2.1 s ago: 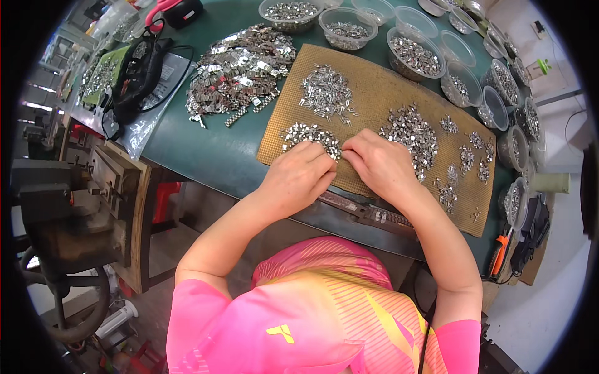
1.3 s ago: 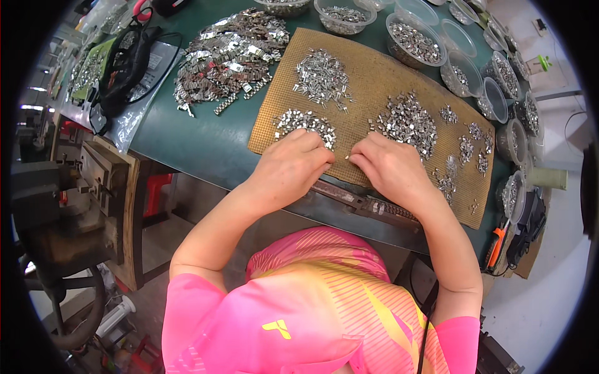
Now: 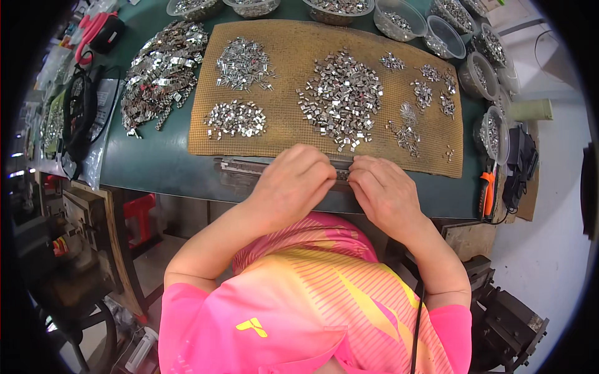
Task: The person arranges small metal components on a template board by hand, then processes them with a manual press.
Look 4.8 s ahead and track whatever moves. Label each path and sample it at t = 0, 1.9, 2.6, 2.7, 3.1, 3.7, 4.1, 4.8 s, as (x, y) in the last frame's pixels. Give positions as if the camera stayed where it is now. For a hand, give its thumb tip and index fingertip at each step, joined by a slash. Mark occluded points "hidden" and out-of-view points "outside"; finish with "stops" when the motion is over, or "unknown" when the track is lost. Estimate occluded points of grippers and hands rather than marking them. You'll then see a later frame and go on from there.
left hand: (327, 182)/(328, 175) (258, 141)/(256, 135) (263, 137)/(261, 132) (265, 138)/(262, 133) (263, 137)/(261, 133) (260, 134)/(257, 129) (324, 152)/(338, 139) (352, 145)/(358, 136)
right hand: (354, 184)/(355, 175) (287, 136)/(290, 129) (298, 141)/(300, 135) (312, 147)/(314, 141) (348, 180)/(349, 172) (345, 181)/(348, 171) (371, 156)/(360, 143) (370, 150)/(379, 144)

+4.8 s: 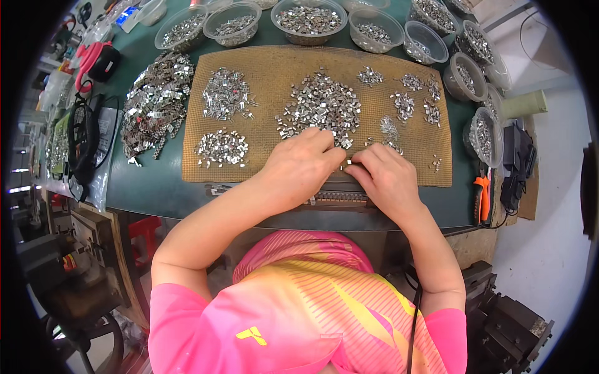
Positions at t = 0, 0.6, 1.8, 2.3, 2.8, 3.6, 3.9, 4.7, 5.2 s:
left hand: (332, 167)/(338, 158) (350, 159)/(349, 154) (336, 184)/(339, 177) (351, 200)/(352, 192) (327, 170)/(330, 163) (320, 174)/(316, 166) (315, 179)/(316, 172) (329, 170)/(330, 163) (329, 171)/(329, 165)
right hand: (352, 169)/(360, 163) (367, 183)/(371, 178) (361, 198)/(367, 191) (368, 190)/(370, 183) (366, 201)/(366, 192) (355, 198)/(355, 191) (354, 175)/(355, 167) (361, 172)/(363, 170) (346, 198)/(346, 190)

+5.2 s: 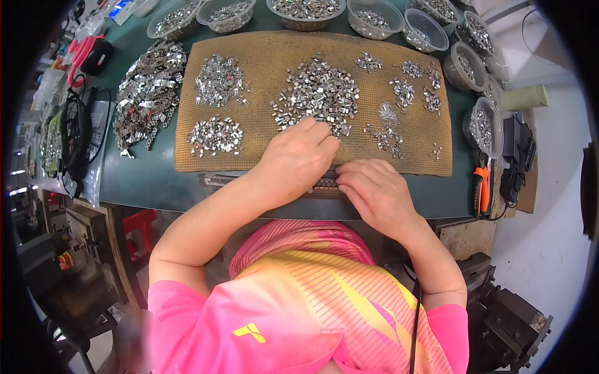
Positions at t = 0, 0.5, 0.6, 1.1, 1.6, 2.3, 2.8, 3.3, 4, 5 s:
left hand: (326, 158)/(325, 153) (301, 164)/(298, 155) (304, 166)/(303, 157) (312, 176)/(311, 168) (324, 184)/(325, 177) (314, 161)/(311, 154) (301, 159)/(296, 153) (317, 186)/(317, 179) (298, 183)/(304, 173) (303, 190)/(312, 182)
right hand: (343, 187)/(343, 179) (336, 153)/(337, 146) (338, 157)/(339, 149) (338, 186)/(339, 174) (341, 146)/(346, 142) (335, 181)/(339, 171) (341, 158)/(345, 151) (338, 145)/(343, 143) (322, 192)/(311, 176) (363, 184)/(363, 176)

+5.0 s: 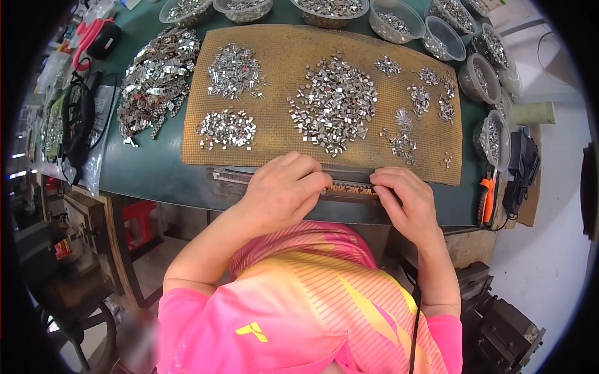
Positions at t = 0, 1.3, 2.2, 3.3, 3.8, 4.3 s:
hinged metal template board: (323, 188) (323, 188) (300, 184) (371, 195) (346, 189) (348, 198)
left hand: (315, 190)/(325, 183) (323, 182)/(326, 175) (229, 182)/(220, 166) (360, 205)/(375, 187) (300, 190)/(302, 170) (304, 205)/(304, 188)
right hand: (376, 187)/(376, 179) (381, 193)/(381, 187) (381, 195)/(385, 182) (399, 198)/(400, 182) (387, 208)/(392, 192) (383, 223)/(383, 186)

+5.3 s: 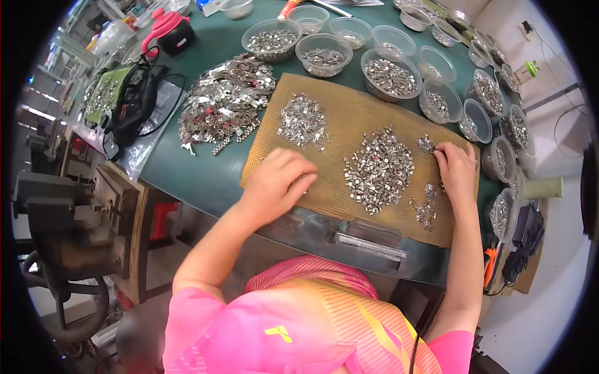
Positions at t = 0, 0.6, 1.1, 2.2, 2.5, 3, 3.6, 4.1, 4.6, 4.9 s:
left hand: (311, 179)/(309, 172) (321, 154)/(323, 150) (319, 178)/(319, 173) (348, 227)/(351, 219) (347, 227)/(351, 221) (354, 248)/(359, 243) (354, 249)/(362, 244) (352, 254)/(362, 246) (346, 242)/(356, 232) (320, 178)/(323, 169)
right hand: (436, 152)/(439, 149) (438, 160)/(437, 155) (438, 161)/(438, 157) (398, 257)/(399, 254) (397, 258)/(399, 254) (397, 260)/(399, 254) (398, 258)/(400, 254) (397, 263)/(398, 255) (428, 231)/(432, 226) (436, 231)/(437, 229)

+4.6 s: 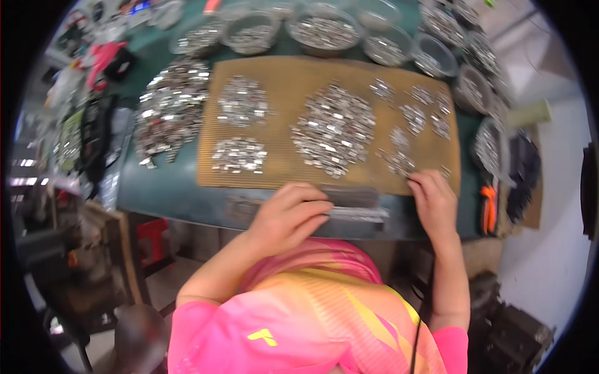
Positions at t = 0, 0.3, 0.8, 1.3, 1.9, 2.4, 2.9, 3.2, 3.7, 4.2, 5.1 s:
left hand: (319, 215)/(325, 202) (272, 154)/(271, 144) (260, 124)/(259, 117) (253, 141)/(250, 132) (295, 187)/(296, 179) (327, 214)/(329, 206) (339, 221)/(344, 215) (330, 222)/(337, 216) (303, 188)/(306, 173) (275, 117)/(272, 112) (274, 153)/(275, 144)
right hand: (411, 182)/(413, 177) (420, 182)/(422, 179) (405, 199)/(407, 191) (379, 219)/(379, 213) (377, 219)/(378, 215) (374, 223)/(375, 217) (379, 224)/(378, 213) (415, 187)/(417, 180) (421, 180)/(422, 178) (419, 190)/(420, 183) (373, 217)/(375, 212)

